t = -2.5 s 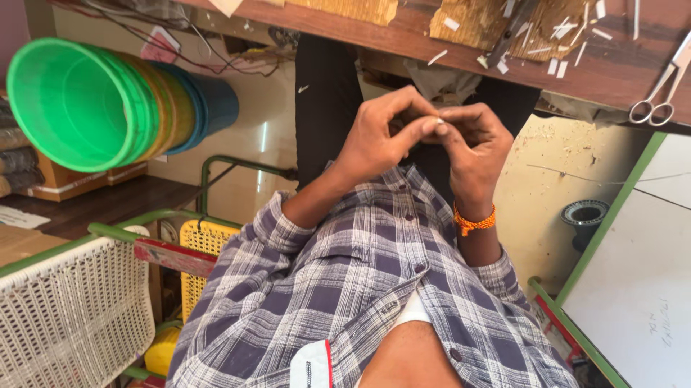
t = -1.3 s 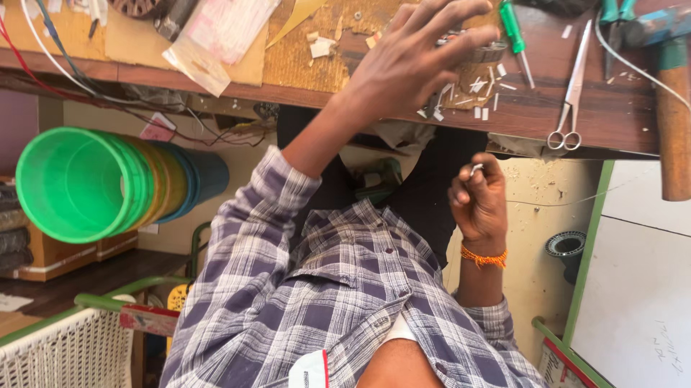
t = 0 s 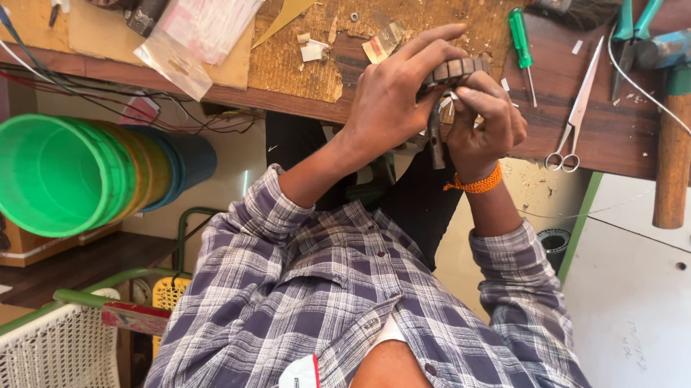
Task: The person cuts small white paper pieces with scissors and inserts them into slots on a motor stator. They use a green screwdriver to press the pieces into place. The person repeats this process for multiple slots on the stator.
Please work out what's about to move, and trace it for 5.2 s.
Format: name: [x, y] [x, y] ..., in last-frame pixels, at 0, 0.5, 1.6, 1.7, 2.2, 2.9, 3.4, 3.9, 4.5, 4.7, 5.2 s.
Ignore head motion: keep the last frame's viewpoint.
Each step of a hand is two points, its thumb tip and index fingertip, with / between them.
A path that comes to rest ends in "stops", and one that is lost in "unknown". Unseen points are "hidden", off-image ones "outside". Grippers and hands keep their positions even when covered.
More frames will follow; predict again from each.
motor stator with shaft: [452, 73] [455, 64] [456, 79] [461, 80] [469, 82] [474, 66] [459, 79] [459, 77] [458, 75] [447, 96] [429, 91]
small white paper piece: [452, 96] [481, 87] [467, 92] [460, 95] [474, 91] [474, 75] [456, 88] [457, 87] [447, 102] [444, 106] [432, 101]
left hand: [444, 88]/[454, 60] [453, 74]/[464, 48] [444, 94]/[465, 58] [439, 96]/[462, 64] [456, 97]/[458, 72] [458, 90]/[451, 68] [450, 102]/[465, 66] [451, 98]/[459, 68] [437, 97]/[458, 68] [429, 115]/[459, 78] [430, 115]/[418, 78]
right hand: [454, 87]/[465, 92] [487, 79]/[498, 82] [474, 90]/[479, 88] [469, 93]/[476, 95] [478, 94]/[481, 91] [475, 76]/[474, 73] [468, 95]/[457, 89] [466, 95]/[455, 88] [462, 95]/[456, 89] [429, 117]/[479, 78] [427, 108]/[451, 62]

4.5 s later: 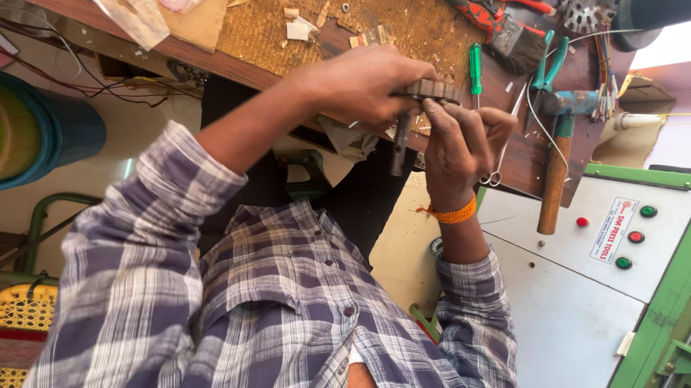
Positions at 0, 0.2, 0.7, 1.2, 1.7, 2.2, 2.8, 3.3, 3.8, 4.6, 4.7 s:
motor stator with shaft: [428, 92] [416, 109] [407, 100] [406, 113] [405, 122] [403, 129] [409, 108] [411, 116] [396, 96] [392, 92] [389, 93]
small white paper piece: [419, 114] [414, 117] [410, 110] [408, 123] [405, 134] [402, 142] hidden hidden hidden hidden hidden
left hand: [410, 108]/[429, 85] [400, 123]/[430, 94] [405, 123]/[402, 85] [399, 126]/[403, 99] [397, 141]/[404, 105] [399, 146]/[402, 115] [405, 120]/[406, 94] [392, 134]/[399, 101] [395, 118]/[400, 78] [396, 109]/[401, 82] [391, 108]/[401, 82]
right hand: [432, 110]/[430, 103] [415, 123]/[464, 96] [409, 116]/[429, 77] [409, 130]/[420, 98] [406, 135]/[416, 109] [399, 137]/[415, 109] [415, 124]/[421, 89] [412, 134]/[411, 83] [394, 110]/[410, 49] [387, 112]/[409, 52] [388, 114]/[406, 55]

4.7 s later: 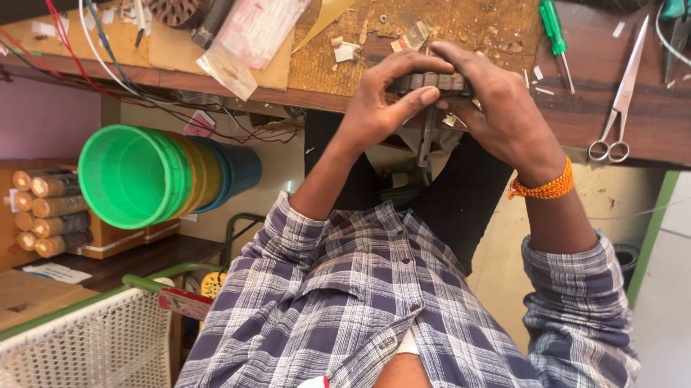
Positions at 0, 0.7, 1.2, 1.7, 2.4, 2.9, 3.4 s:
motor stator with shaft: [434, 83] [439, 81] [466, 80] [450, 122] [448, 118] [447, 114] [450, 119]
left hand: [438, 97]/[445, 68] [442, 96]/[442, 62] [468, 89]/[466, 52] [453, 148]/[448, 112] [449, 142]/[435, 114] [451, 137]/[433, 112] [457, 146]/[440, 120]
right hand: [440, 103]/[441, 41] [441, 103]/[448, 32] [461, 90]/[469, 51] [457, 133]/[462, 106] [454, 126]/[466, 115] [449, 123]/[466, 110] [458, 136]/[474, 100]

